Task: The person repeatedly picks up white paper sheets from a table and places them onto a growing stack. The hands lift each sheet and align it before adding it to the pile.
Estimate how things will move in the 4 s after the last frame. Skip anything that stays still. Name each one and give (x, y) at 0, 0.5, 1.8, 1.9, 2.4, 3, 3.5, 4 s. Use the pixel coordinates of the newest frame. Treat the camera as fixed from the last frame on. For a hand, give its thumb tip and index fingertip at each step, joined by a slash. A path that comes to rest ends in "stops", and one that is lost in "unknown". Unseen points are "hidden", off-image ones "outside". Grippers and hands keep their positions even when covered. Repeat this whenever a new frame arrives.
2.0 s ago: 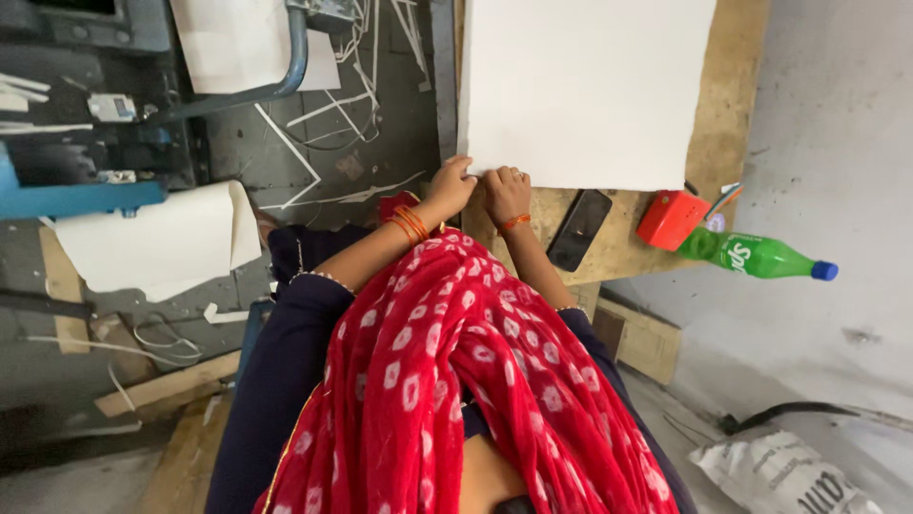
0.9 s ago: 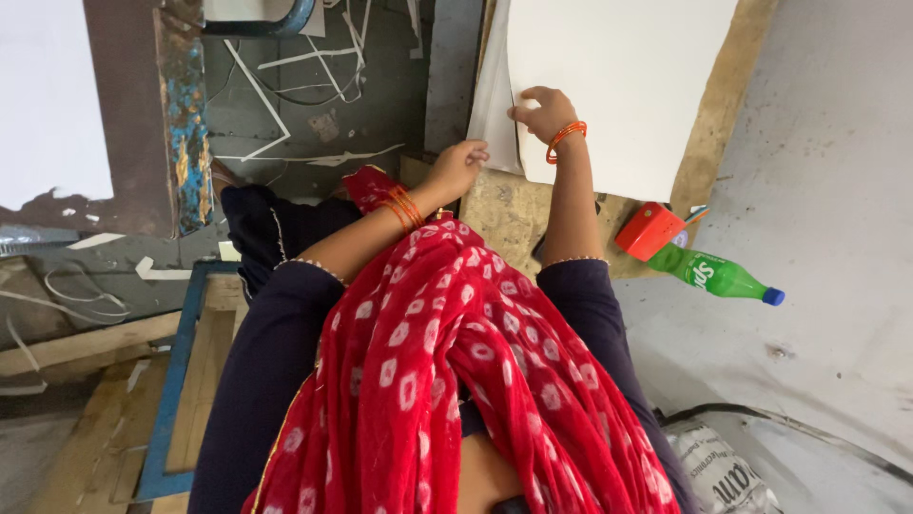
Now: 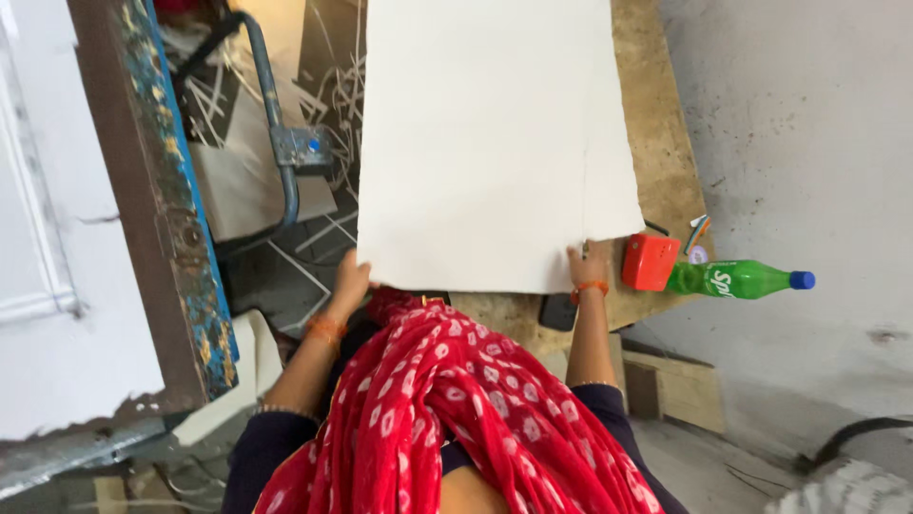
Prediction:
white paper sheet: (482, 136) (474, 117) (368, 0) outside (53, 17) (57, 102) (25, 139) hidden
white paper sheet: hidden hidden hidden hidden hidden hidden (525, 64) (549, 134)
left hand: (375, 257)/(379, 247) (351, 236)/(351, 232) (206, 187)/(203, 183) (71, 185)/(69, 173) outside outside outside unknown
right hand: (564, 240)/(584, 233) (547, 245)/(558, 239) (510, 170)/(510, 144) (484, 131)/(480, 98) (265, 106)/(259, 96) (246, 185)/(250, 178) (447, 168)/(472, 162) (482, 193)/(496, 185)

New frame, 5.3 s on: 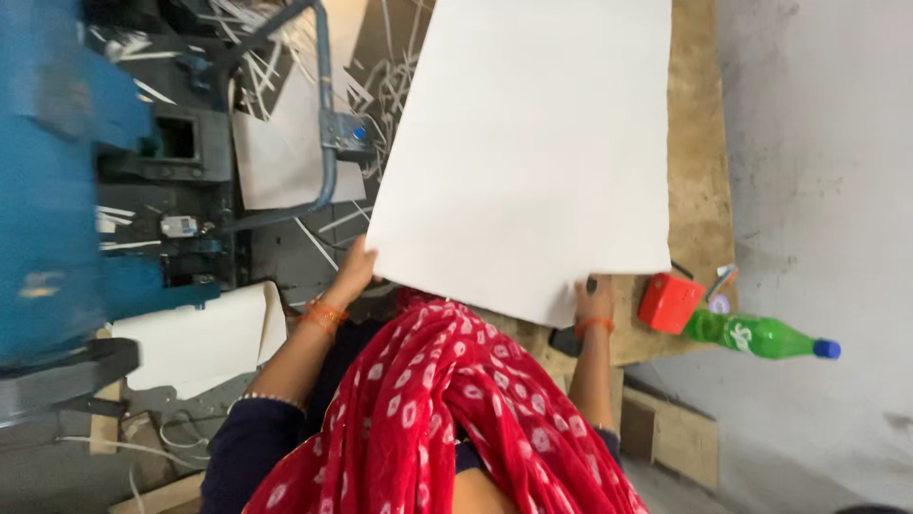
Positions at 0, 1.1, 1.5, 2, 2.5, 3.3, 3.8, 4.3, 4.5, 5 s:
white paper sheet: (506, 143) outside (67, 53) outside outside outside outside hidden hidden hidden
white paper sheet: hidden hidden hidden (566, 106) (577, 185) (568, 182) (498, 146) outside outside (35, 69)
left hand: (388, 247)/(401, 241) outside outside outside (184, 223)/(172, 198) (486, 253)/(495, 241) (371, 242)/(380, 222) outside outside outside
right hand: (574, 273)/(597, 263) (291, 87)/(287, 69) (299, 134)/(302, 121) (474, 196)/(507, 199) (486, 228)/(512, 220) (510, 228)/(524, 222) (559, 279)/(562, 268) (442, 92)/(435, 69) (348, 59)/(342, 49) (299, 144)/(305, 128)

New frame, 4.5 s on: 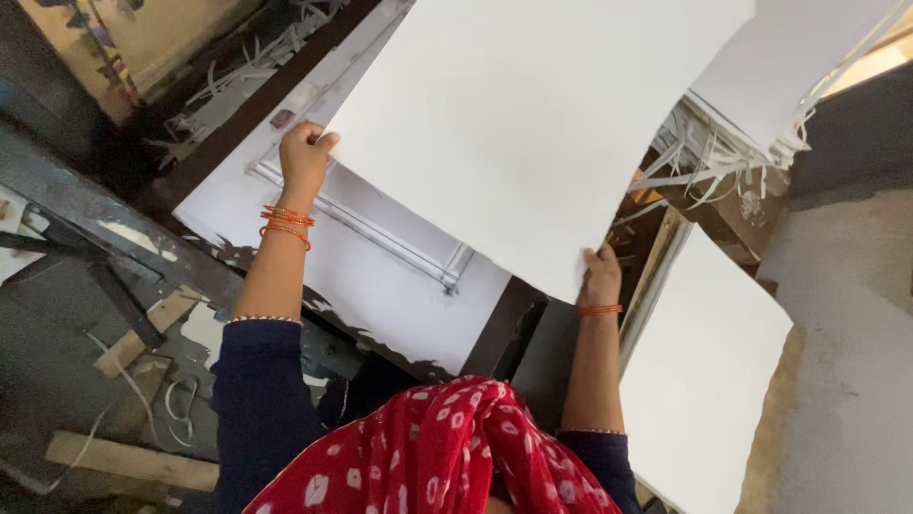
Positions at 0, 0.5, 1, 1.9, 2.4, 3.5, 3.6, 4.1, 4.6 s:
white paper sheet: (528, 107) (427, 145) hidden hidden hidden hidden hidden hidden hidden
white paper sheet: hidden hidden hidden hidden hidden hidden hidden (655, 388) (672, 397)
stack of white paper sheets: (699, 371) (699, 371) (699, 371) (686, 370) (681, 407) (686, 405) (691, 393) stops
left hand: (338, 134)/(330, 138) (268, 169)/(255, 165) (348, 234)/(343, 225) (551, 405)/(538, 393) (544, 419)/(534, 410) (526, 430)/(518, 425) (530, 427)/(522, 419) (550, 428)/(546, 411) (575, 452)/(567, 422)
right hand: (590, 252)/(586, 242) (521, 277)/(524, 266) (632, 428)/(626, 426) (688, 470)/(682, 485) (688, 487)/(671, 490) (673, 491)/(690, 505) (674, 491)/(699, 508) (582, 396)/(603, 408) (571, 405)/(593, 398)

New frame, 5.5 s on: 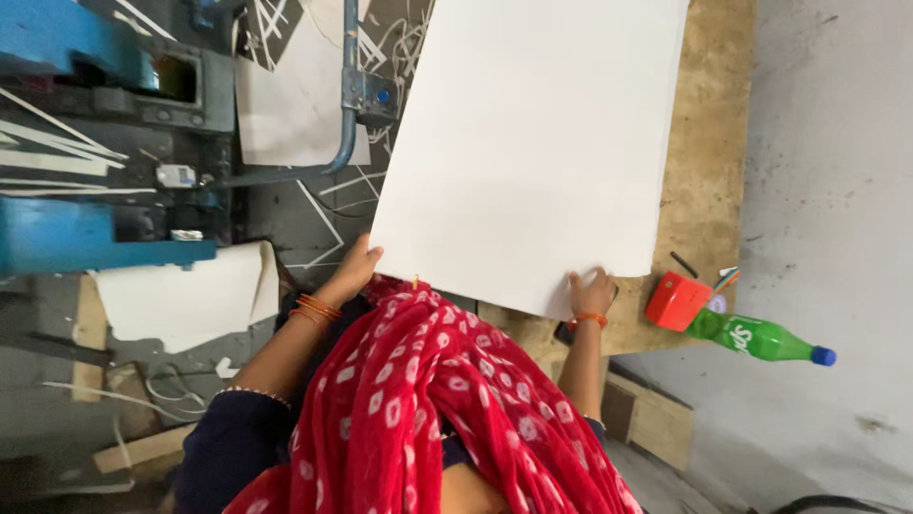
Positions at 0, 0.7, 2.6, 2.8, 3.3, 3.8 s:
white paper sheet: (521, 143) outside hidden hidden hidden hidden
white paper sheet: hidden hidden (566, 142) (564, 186) (556, 203) (510, 119)
left hand: (383, 250)/(387, 240) outside outside (249, 230)/(244, 206) (454, 259)/(457, 245) (383, 235)/(393, 227)
right hand: (567, 267)/(599, 259) (471, 98)/(468, 71) (466, 215)/(491, 206) (468, 220)/(486, 211) (453, 222)/(468, 215) (559, 264)/(587, 254)

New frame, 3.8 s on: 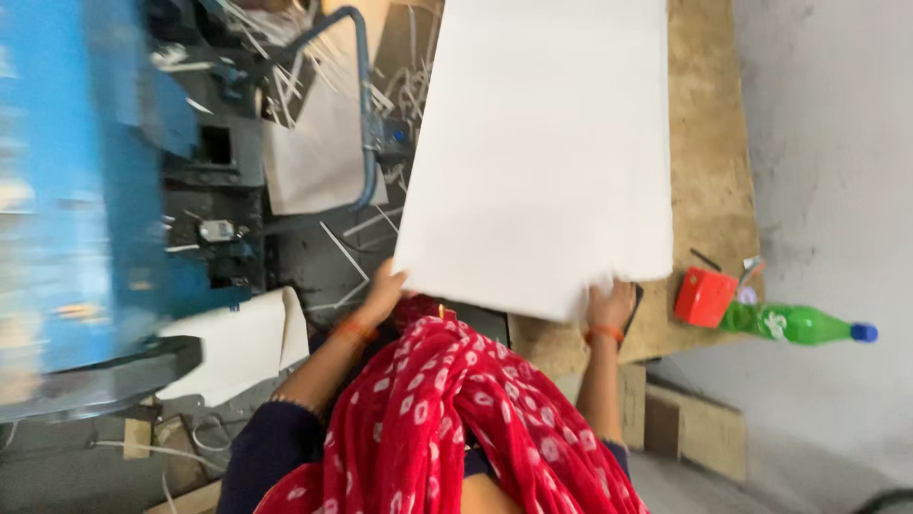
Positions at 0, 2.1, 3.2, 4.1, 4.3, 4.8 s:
white paper sheet: hidden (550, 193) (520, 164) outside outside outside
left hand: (414, 268)/(423, 259) (189, 273)/(153, 238) (384, 263)/(391, 256) (6, 130)/outside (70, 204)/(51, 204) outside
right hand: (584, 278)/(609, 266) (487, 246)/(517, 230) (579, 292)/(588, 288) (377, 74)/(371, 60) (354, 133)/(355, 115) (484, 144)/(498, 139)

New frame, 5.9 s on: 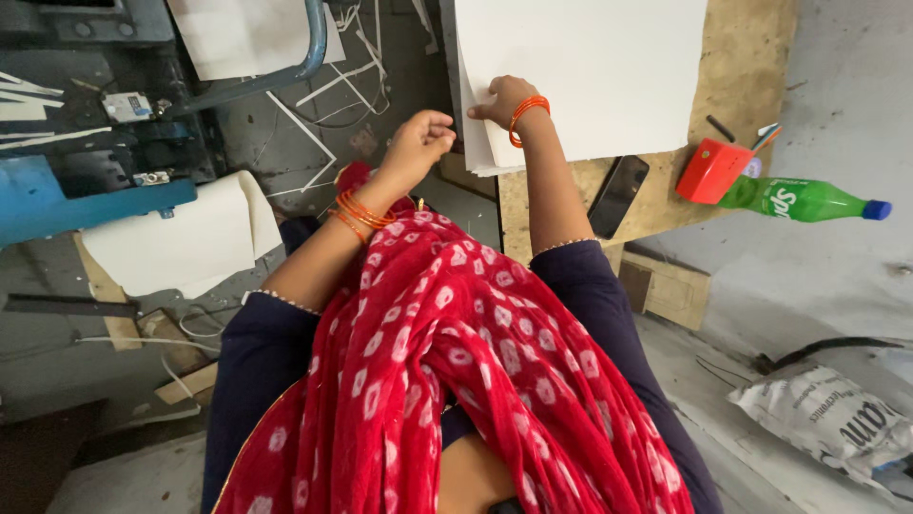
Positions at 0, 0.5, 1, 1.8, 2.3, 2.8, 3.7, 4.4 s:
white paper sheet: (585, 71) (573, 31) outside outside outside stops
white paper sheet: hidden hidden hidden hidden outside (591, 27) (590, 62) outside
left hand: (451, 138)/(452, 122) (462, 141)/(467, 118) (303, 98)/(303, 66) outside outside outside (495, 122)/(494, 112) (322, 93)/(319, 55)
right hand: (461, 114)/(489, 92) (509, 104)/(532, 85) (534, 163)/(536, 144) outside outside (482, 100)/(510, 82) (457, 108)/(493, 91) (558, 143)/(561, 124)

